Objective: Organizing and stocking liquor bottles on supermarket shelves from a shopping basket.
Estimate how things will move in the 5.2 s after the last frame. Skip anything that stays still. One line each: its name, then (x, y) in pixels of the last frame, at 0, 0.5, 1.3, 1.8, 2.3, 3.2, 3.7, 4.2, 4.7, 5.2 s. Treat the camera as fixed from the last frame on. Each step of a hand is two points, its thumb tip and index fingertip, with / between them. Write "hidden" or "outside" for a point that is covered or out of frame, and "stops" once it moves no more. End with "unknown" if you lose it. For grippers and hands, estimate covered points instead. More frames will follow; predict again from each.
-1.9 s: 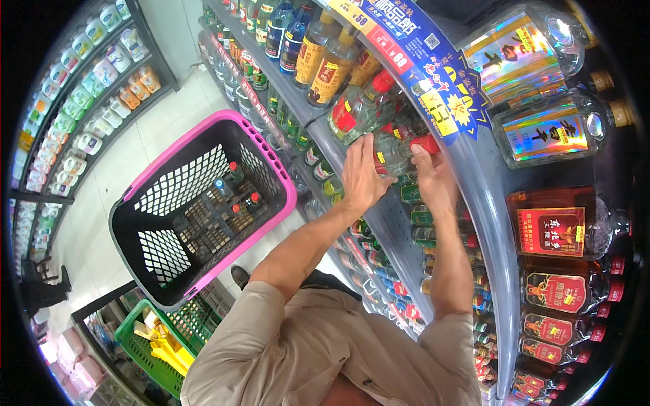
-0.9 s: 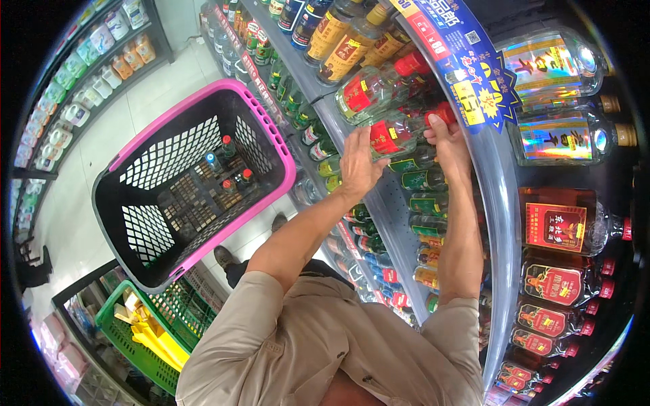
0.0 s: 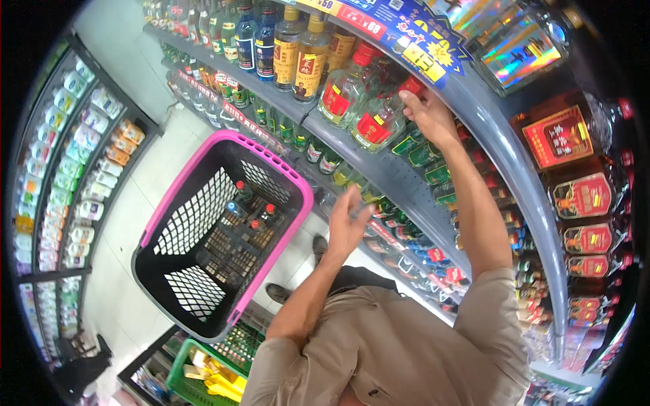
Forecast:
flat clear bottle with blue label and blue cap: (236, 210) (236, 210) (236, 210) (236, 210) (236, 210) (232, 211) (209, 223) (206, 273) (234, 308) (277, 322)
left hand: (369, 207)/(351, 186) (338, 270)/(333, 251) (333, 277)/(328, 259) (233, 277)/(228, 269) (221, 254)/(218, 252) (247, 238)/(234, 231) (232, 246)/(191, 226) (230, 297)/(195, 265) (249, 330)/(219, 296) (276, 341)/(251, 312)
right hand: (401, 92)/(409, 87) (401, 144)/(411, 139) (389, 139)/(400, 134) (300, 202)/(300, 193) (243, 209)/(247, 199) (234, 210)/(237, 202) (216, 209)/(216, 204) (202, 252)/(198, 236) (229, 280)/(230, 258) (284, 295)/(280, 269)

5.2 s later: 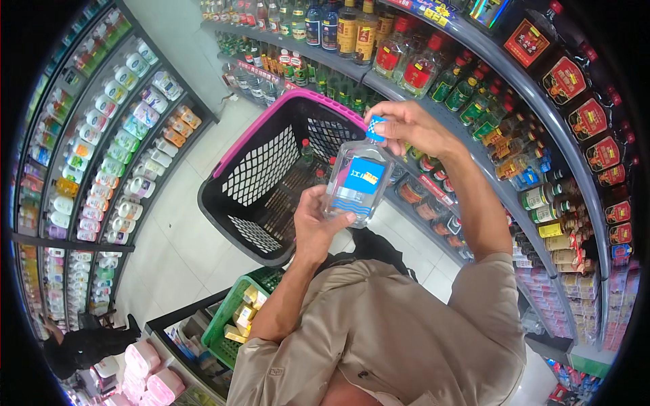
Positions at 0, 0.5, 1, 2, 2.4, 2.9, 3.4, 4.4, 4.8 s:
flat clear bottle with blue label and blue cap: (362, 177) (370, 181) (385, 195) (481, 236) (507, 228) (525, 204) (540, 190) (530, 184) (527, 182)
left hand: (354, 216)/(332, 188) (363, 220)/(344, 193) (373, 232)/(364, 203) (458, 249)/(460, 224) (491, 237)/(483, 218) (510, 212)/(503, 206) (513, 206)/(506, 190) stops
right hand: (375, 128)/(367, 125) (385, 131)/(377, 128) (407, 159)/(402, 154) (505, 240)/(513, 230) (527, 239)/(536, 231) (544, 212)/(552, 205) (545, 195)/(552, 188) (535, 185)/(540, 178) (533, 182)/(537, 174)

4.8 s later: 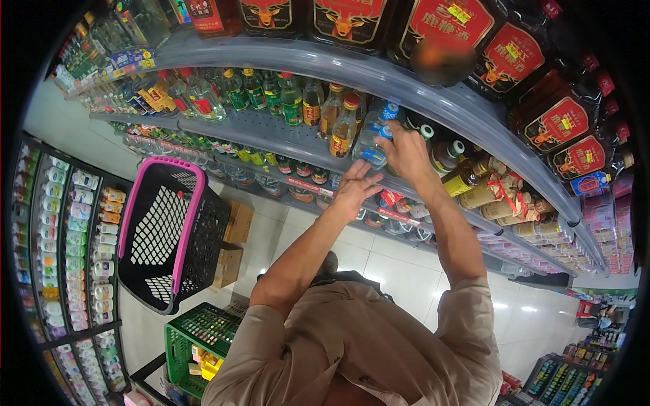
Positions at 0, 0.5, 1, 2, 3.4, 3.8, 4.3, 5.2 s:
small bottle with orange label and red cap: hidden hidden hidden hidden (180, 229) (198, 225) (182, 227) (149, 249)
left hand: (370, 179)/(363, 160) (369, 177)/(362, 161) (364, 185)/(355, 168) (280, 256)/(283, 250) (177, 245)/(178, 245) (217, 232)/(218, 232) (205, 240)/(198, 237) (179, 264)/(166, 244)
right hand: (380, 140)/(389, 125) (378, 135)/(388, 119) (377, 131)/(386, 113) (310, 263)/(308, 253) (192, 210)/(194, 205) (212, 222)/(212, 217) (186, 217)/(188, 213) (149, 242)/(152, 226)

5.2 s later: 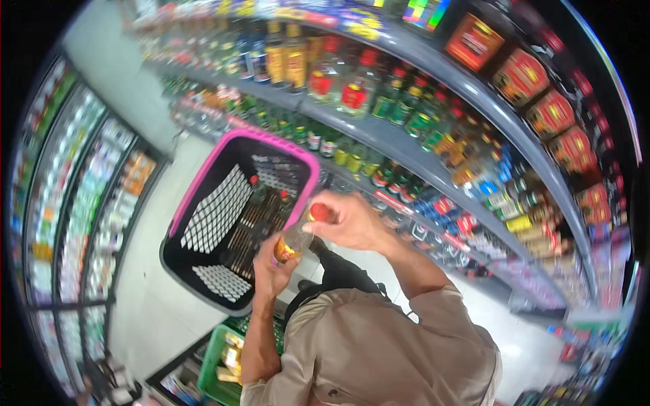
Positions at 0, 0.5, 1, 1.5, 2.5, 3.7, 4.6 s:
small bottle with orange label and red cap: (297, 236) (383, 231) (459, 171) (449, 151) (443, 155) (449, 153) (449, 153)
left hand: (298, 258)/(282, 233) (365, 248)/(359, 222) (432, 191)/(429, 171) (440, 169)/(434, 150) (435, 171)/(428, 153) (413, 192)/(402, 170) (255, 247)/(247, 243)
right hand: (308, 227)/(313, 209) (391, 229)/(403, 210) (459, 176)/(471, 160) (434, 205)/(437, 195) unknown

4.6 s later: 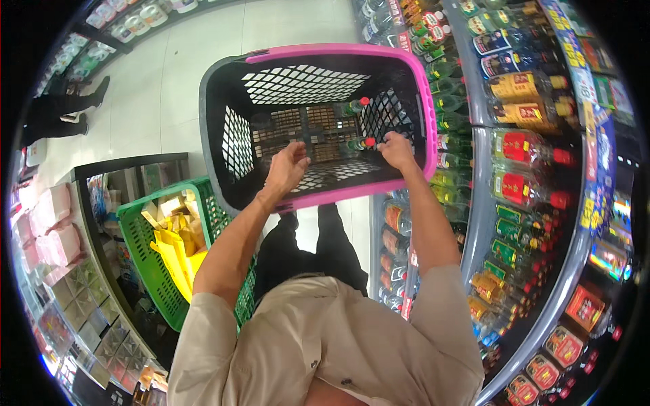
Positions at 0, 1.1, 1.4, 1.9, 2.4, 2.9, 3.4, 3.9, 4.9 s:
small green-label bottle with red cap and yellow neck tag: (361, 144) (354, 137) (355, 131) (361, 191) (451, 264) (504, 244) (504, 223) (502, 216) (512, 221)
left hand: (307, 160)/(303, 147) (326, 158)/(319, 140) (333, 154)/(332, 118) (339, 202)/(349, 165) (420, 256)/(445, 235) (479, 240)/(489, 216) (481, 225)/(486, 204) (478, 219)/(481, 199) (429, 209)/(433, 188)
right hand: (379, 146)/(386, 136) (371, 133)/(374, 134) (396, 128)/(392, 124) (405, 224)/(419, 203) (470, 292)/(490, 290) (523, 265)/(533, 265) (527, 240)/(523, 233) (526, 227)/(524, 221) (451, 229)/(456, 219)

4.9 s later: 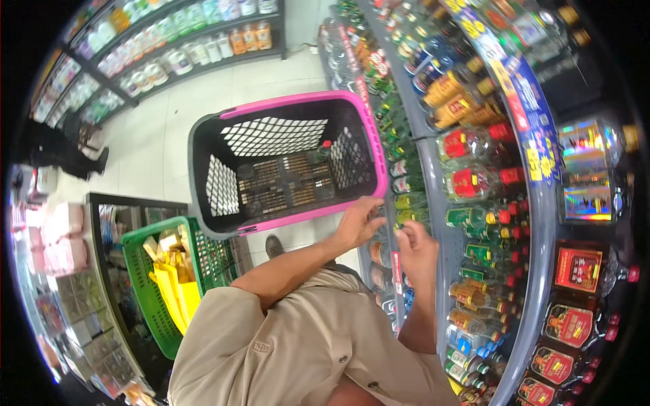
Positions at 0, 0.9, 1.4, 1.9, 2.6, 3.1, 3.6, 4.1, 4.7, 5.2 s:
small green-label bottle with red cap: (320, 153) (320, 153) (320, 152) (297, 146) (287, 207) (389, 275) (463, 273) (465, 252) (460, 251) (457, 250)
left hand: (381, 222)/(381, 202) (282, 185)/(274, 180) (295, 184)/(286, 176) (291, 179)/(275, 158) (280, 221)/(278, 186) (362, 272)/(380, 247) (440, 275)/(460, 254) (452, 266)/(467, 242) (454, 262)/(466, 240) (452, 261)/(461, 241)
right hand: (401, 234)/(406, 224) (328, 151)/(337, 141) (328, 154)/(333, 149) (319, 143)/(321, 137) (308, 225)/(324, 203) (404, 297)/(429, 293) (461, 289)/(483, 287) (416, 283)/(427, 277) (410, 282)/(415, 276) (413, 277)/(416, 273)

